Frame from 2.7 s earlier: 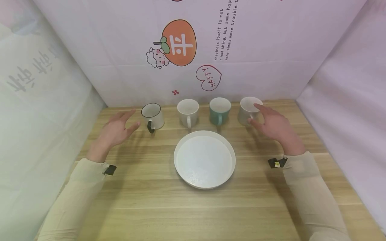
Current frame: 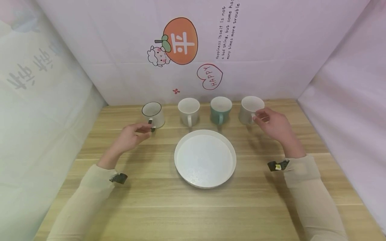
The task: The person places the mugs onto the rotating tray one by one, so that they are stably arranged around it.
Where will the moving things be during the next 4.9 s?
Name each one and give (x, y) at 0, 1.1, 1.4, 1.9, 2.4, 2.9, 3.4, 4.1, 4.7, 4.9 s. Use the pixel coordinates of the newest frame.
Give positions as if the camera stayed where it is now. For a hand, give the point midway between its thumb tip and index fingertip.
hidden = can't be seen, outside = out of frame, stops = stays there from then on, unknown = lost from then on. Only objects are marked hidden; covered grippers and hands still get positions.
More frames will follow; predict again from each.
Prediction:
left hand: (156, 130) (165, 137) (167, 139) (171, 142) (176, 144) (178, 146) stops

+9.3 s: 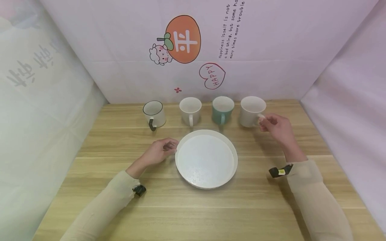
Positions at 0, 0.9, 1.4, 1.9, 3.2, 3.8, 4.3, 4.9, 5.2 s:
large white mug: (252, 111) (253, 111) (250, 113) (248, 115) (228, 122) (215, 127) (207, 131) (198, 135) (195, 136)
right hand: (265, 120) (265, 121) (265, 123) (262, 126) (245, 133) (232, 138) (223, 142) (215, 145) (212, 146)

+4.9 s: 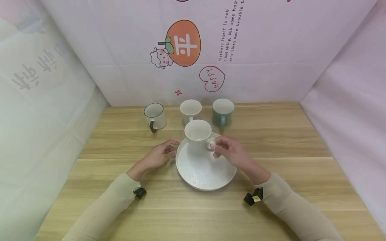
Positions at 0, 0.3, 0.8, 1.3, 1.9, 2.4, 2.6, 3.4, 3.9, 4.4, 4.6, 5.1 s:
large white mug: (198, 137) (195, 137) (192, 139) (190, 140) (190, 141) (190, 140) (191, 141) (189, 142) stops
right hand: (215, 147) (212, 148) (208, 149) (207, 150) (207, 150) (209, 146) (210, 143) (211, 137) (210, 133) (214, 130) (217, 127) (224, 122)

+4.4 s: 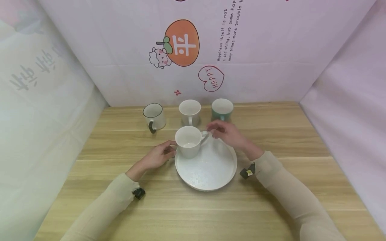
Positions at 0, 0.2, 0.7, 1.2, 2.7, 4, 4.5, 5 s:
right hand: (213, 129) (216, 127) (223, 122) (227, 120) (228, 121) (235, 120) (240, 118) (239, 118)

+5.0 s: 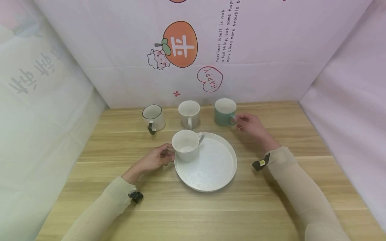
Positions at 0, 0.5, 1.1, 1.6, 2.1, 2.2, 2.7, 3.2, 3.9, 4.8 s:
teal mug: (225, 112) (225, 112) (225, 112) (225, 111) (225, 112) (225, 112) (224, 113) (224, 115) (222, 117) (221, 121)
right hand: (239, 119) (238, 117) (237, 117) (237, 118) (238, 119) (237, 119) (237, 120) (237, 122) (237, 125) (238, 130)

